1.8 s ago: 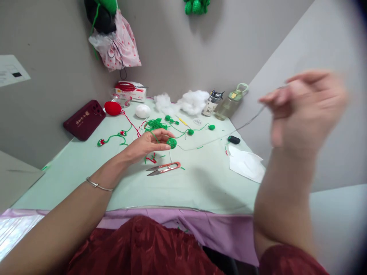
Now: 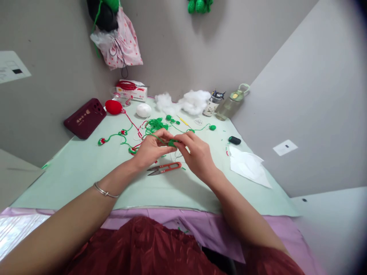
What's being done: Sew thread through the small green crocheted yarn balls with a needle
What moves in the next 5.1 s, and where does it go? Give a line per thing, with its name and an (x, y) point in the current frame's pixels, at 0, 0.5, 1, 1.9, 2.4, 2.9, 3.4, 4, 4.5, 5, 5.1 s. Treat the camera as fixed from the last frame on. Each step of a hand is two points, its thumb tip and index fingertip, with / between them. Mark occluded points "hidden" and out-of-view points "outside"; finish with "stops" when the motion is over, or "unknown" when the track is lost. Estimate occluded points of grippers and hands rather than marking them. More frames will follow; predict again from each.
small green crocheted ball: (171, 143) (166, 142) (169, 135) (171, 135) (170, 131) (168, 131) (170, 133) (172, 140) (171, 141) (172, 138) (173, 137)
sewing needle with dark thread: (175, 141) (241, 130) (207, 135) (178, 139) (177, 138) (178, 139) (175, 139) (175, 141) (281, 102) (231, 121) (224, 123)
left hand: (178, 148)/(173, 142) (169, 146)/(167, 141) (175, 141)/(170, 132) (173, 140)/(171, 131) (171, 136)/(171, 127) (171, 136)/(169, 128) (172, 136)/(169, 131) (176, 145)/(173, 139) (171, 146)/(172, 140) (173, 143)/(173, 133) (173, 143)/(173, 132)
right hand: (180, 143)/(173, 142) (248, 111)/(239, 116) unknown

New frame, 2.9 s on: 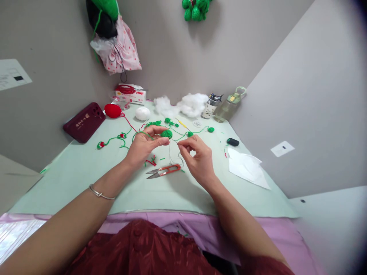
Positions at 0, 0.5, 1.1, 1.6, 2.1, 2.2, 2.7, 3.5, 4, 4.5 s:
small green crocheted ball: (167, 134) (169, 136) (170, 143) (169, 144) (170, 141) (171, 139) (169, 140) (168, 140) (170, 144) (170, 145)
sewing needle with dark thread: (176, 142) (174, 142) (174, 144) (273, 107) (227, 124) (220, 127) (182, 141) (174, 143) stops
left hand: (170, 139)/(167, 131) (171, 139)/(168, 134) (174, 148)/(172, 142) (170, 148)/(171, 143) (172, 146)/(171, 136) (171, 146)/(171, 135) (172, 145)/(170, 136) (172, 145)/(166, 136) (173, 149)/(169, 140) (173, 149)/(169, 141)
right hand: (183, 147)/(179, 150) (177, 146)/(176, 149) (176, 146)/(175, 148) (267, 104)/(260, 119) unknown

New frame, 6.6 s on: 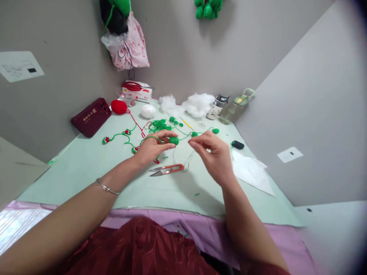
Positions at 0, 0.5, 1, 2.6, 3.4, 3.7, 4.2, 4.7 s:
sewing needle with dark thread: (188, 141) (180, 146) (178, 145) hidden (184, 144) stops
right hand: (193, 141)/(190, 144) (185, 147)/(182, 151) (182, 147)/(181, 150) unknown

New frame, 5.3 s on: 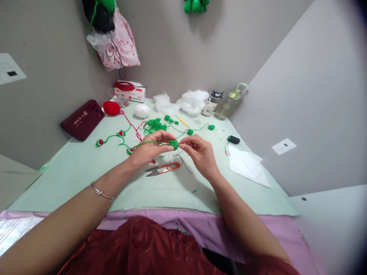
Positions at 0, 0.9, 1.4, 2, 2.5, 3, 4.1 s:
small green crocheted ball: (174, 144) (172, 144) (170, 144) (166, 140) (173, 142) (172, 142) (168, 135)
sewing needle with dark thread: (178, 144) (174, 139) (225, 116) (191, 128) (177, 143) (182, 136) (174, 142)
left hand: (175, 148)/(174, 141) (177, 150)/(175, 140) (173, 150)/(173, 140) (172, 147)/(168, 135) (173, 150)/(172, 138) (172, 149)/(171, 140) (171, 141)/(167, 133)
right hand: (180, 145)/(181, 146) (178, 138)/(174, 141) (218, 111)/(204, 118) (196, 132)/(191, 128) (177, 142)/(175, 148) (181, 140)/(181, 143) (179, 145)/(176, 149)

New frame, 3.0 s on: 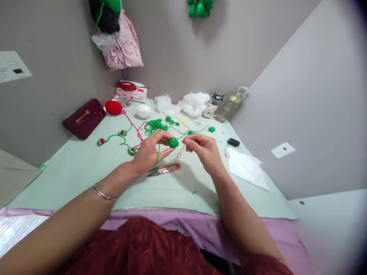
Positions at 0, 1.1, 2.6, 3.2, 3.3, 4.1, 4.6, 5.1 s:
small green crocheted ball: (173, 143) (170, 136) (170, 138) (175, 146) (176, 149) (176, 147) (171, 139) (171, 142)
sewing needle with dark thread: (183, 137) (176, 143) (174, 142) (180, 143) (194, 132) (271, 95) (185, 140) (176, 144)
left hand: (173, 150)/(173, 141) (173, 142)/(169, 134) (174, 143)/(170, 136) (179, 153)/(178, 146) (178, 154)/(179, 147) (177, 154)/(178, 145) (173, 145)/(173, 136) (174, 148)/(173, 141)
right hand: (183, 141)/(182, 145) (181, 146)/(178, 150) (174, 146)/(176, 147) (183, 140)/(184, 144) (193, 134)/(194, 137) (265, 99)/(274, 100) (185, 140)/(187, 145) (175, 143)/(179, 146)

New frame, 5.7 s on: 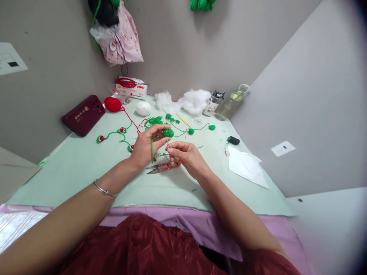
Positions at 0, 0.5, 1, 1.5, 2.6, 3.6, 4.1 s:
small green crocheted ball: (168, 133) (171, 139) (169, 135) (170, 138) (172, 142) (175, 148) (173, 140)
sewing needle with dark thread: (168, 143) (175, 141) (177, 140) (175, 142) (176, 142) (327, 79) (184, 139)
left hand: (171, 139)/(171, 130) (173, 144)/(175, 138) (173, 141)/(170, 131) (173, 143)/(172, 134) (173, 147)/(174, 140) (176, 153)/(178, 146) (176, 146)/(174, 137)
right hand: (167, 150)/(167, 150) (175, 146)/(176, 148) (180, 142)/(178, 145) (177, 145)/(175, 148) (176, 140)/(181, 144) (289, 100)/(262, 104) (191, 141)/(186, 143)

